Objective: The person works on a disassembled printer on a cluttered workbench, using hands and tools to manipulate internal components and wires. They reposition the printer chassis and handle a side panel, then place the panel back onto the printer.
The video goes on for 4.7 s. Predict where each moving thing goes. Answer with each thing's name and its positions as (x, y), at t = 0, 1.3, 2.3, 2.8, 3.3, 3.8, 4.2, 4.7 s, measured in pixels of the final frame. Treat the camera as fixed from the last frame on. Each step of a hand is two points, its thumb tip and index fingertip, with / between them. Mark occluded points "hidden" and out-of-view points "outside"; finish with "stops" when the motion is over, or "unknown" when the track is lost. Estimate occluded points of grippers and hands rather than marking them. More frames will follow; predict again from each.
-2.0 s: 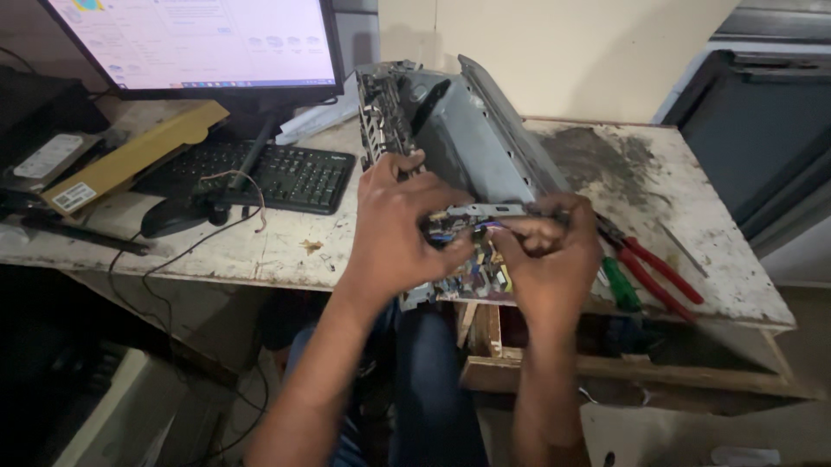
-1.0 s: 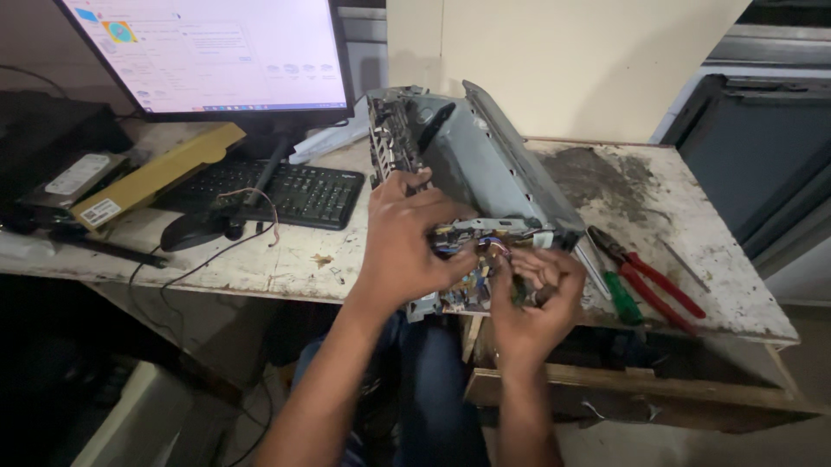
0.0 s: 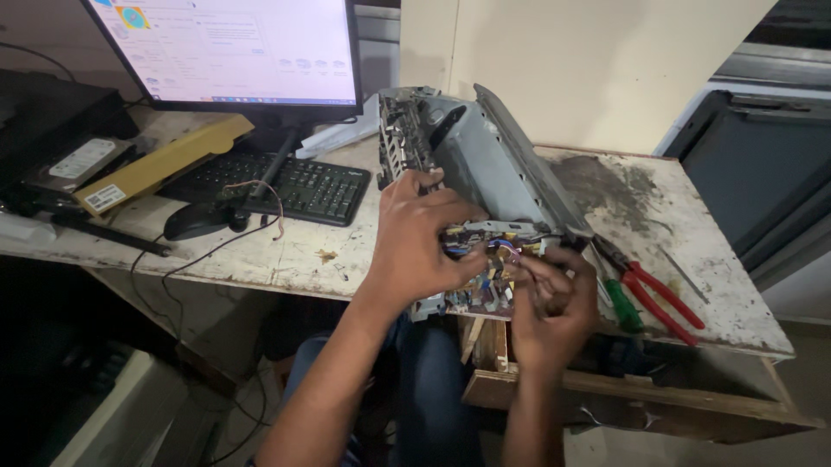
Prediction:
grey printer chassis: (480, 197) (503, 198) (508, 198) (509, 200) (520, 204) (534, 208) (530, 205) (516, 199)
left hand: (479, 251)/(479, 218) (486, 254)/(494, 225) (486, 252)/(497, 225) (486, 255)/(496, 230) (490, 256)/(504, 228) (494, 258)/(511, 229) (493, 259)/(507, 231) (488, 254)/(500, 228)
right hand: (522, 269)/(551, 251) (497, 265)/(527, 278) (495, 266)/(521, 277) (498, 268)/(524, 282) (497, 268)/(518, 282) (506, 267)/(525, 282) (513, 262)/(549, 266) (500, 258)/(542, 262)

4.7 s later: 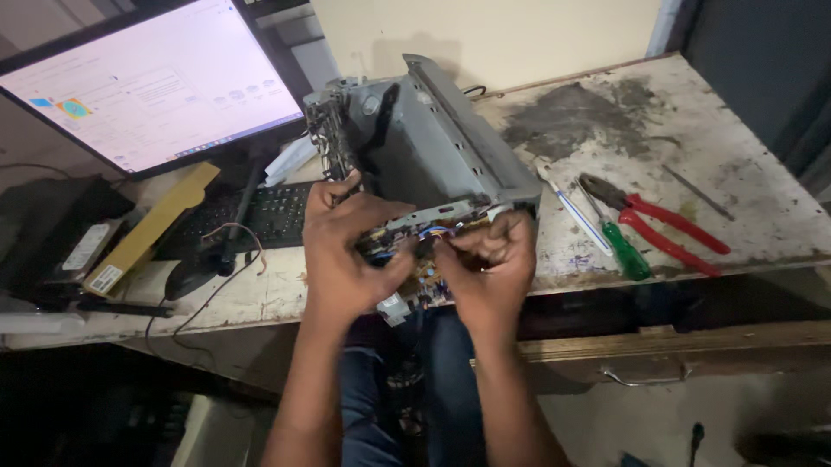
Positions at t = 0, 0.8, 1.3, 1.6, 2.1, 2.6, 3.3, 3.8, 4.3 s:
grey printer chassis: (418, 179) (422, 184) (378, 185) stops
left hand: (405, 249)/(409, 217) (403, 251)/(408, 215) (391, 246)/(383, 210) stops
right hand: (440, 242)/(486, 234) (453, 238)/(464, 226) (440, 241)/(445, 228) (441, 245)/(442, 230) (437, 246)/(441, 231) (435, 241)/(439, 228) (448, 238)/(458, 228) (447, 240)/(463, 222) (439, 246)/(439, 230)

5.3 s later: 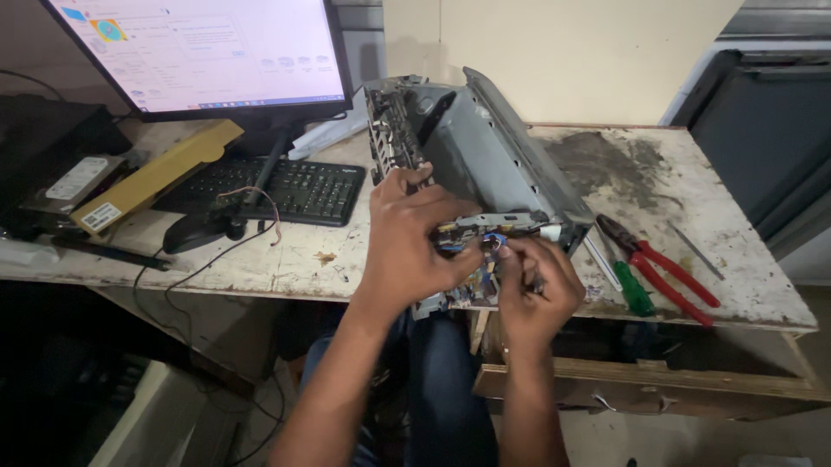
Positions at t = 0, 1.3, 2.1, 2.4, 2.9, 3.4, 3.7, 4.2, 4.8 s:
left hand: (474, 244)/(475, 212) (474, 246)/(474, 212) (473, 244)/(470, 211) (471, 245)/(471, 211) (473, 248)/(473, 211) (472, 251)/(469, 212) (472, 247)/(467, 209) (414, 267)/(364, 215) (337, 214)/(356, 184)
right hand: (510, 250)/(515, 240) (497, 254)/(509, 244) (510, 246)/(517, 239) (505, 250)/(526, 256) (502, 250)/(528, 261) (506, 250)/(536, 254) (584, 254)/(601, 262) (572, 254)/(560, 256) (490, 327)/(503, 306)

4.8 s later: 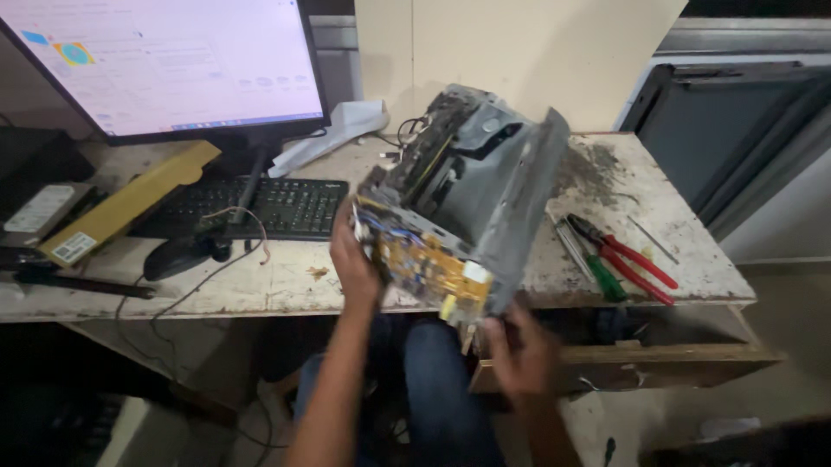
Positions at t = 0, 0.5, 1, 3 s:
grey printer chassis: (461, 205) (469, 202) (489, 218) (489, 218)
left hand: (346, 227)/(356, 198) (323, 204)/(318, 178) (335, 204)/(340, 189) (186, 322)/(145, 300)
right hand: (492, 322)/(501, 301) (524, 283)/(548, 263) (610, 229)/(618, 223) (212, 332)/(210, 308)

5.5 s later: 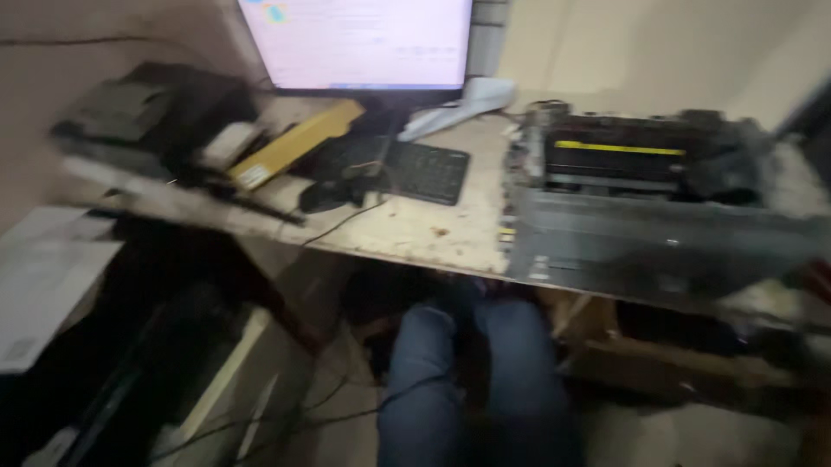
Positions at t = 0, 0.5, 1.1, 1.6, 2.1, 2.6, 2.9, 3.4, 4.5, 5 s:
grey printer cover frame with hinged lid: hidden (540, 93) (572, 77) (523, 76) (514, 63) (641, 51) (587, 97) (576, 115) (578, 108) (634, 72)
flat grey plastic panel with sticker: hidden (470, 66) (478, 32) (426, 61) (318, 138) (282, 153) (302, 140) (371, 156) hidden hidden
right hand: (701, 223)/(745, 181) (501, 320)/(548, 263) (549, 291)/(639, 229) (535, 231)/(617, 176) (598, 147)/(603, 104) (750, 83)/(723, 80) (727, 113)/(710, 107) (695, 127)/(698, 101) (721, 145)/(724, 100) (796, 91)/(815, 71)

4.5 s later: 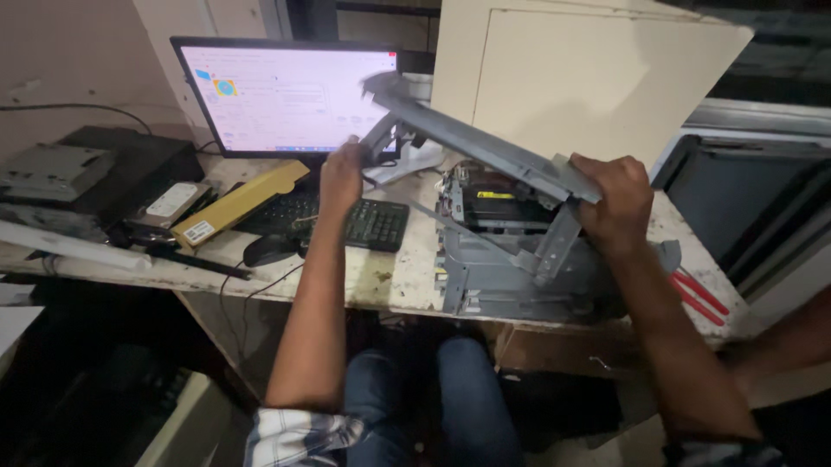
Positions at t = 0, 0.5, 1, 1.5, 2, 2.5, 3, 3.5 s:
grey printer cover frame with hinged lid: (480, 166) (518, 139) (498, 164) (501, 163) (492, 160) (487, 158) (502, 142) (579, 145)
left hand: (348, 134)/(347, 137) (374, 178)/(376, 191) (373, 178)/(374, 179) (376, 179)/(380, 187) (375, 181)/(374, 194) (382, 147)/(382, 152) (400, 126)/(402, 140) (473, 120)/(473, 123)
right hand: (583, 192)/(576, 159) (627, 153)/(636, 139) (595, 149)/(595, 133) (593, 149)/(603, 147) (578, 135)/(592, 142) (584, 132)/(584, 130) (609, 119)/(613, 118) (692, 122)/(694, 117)

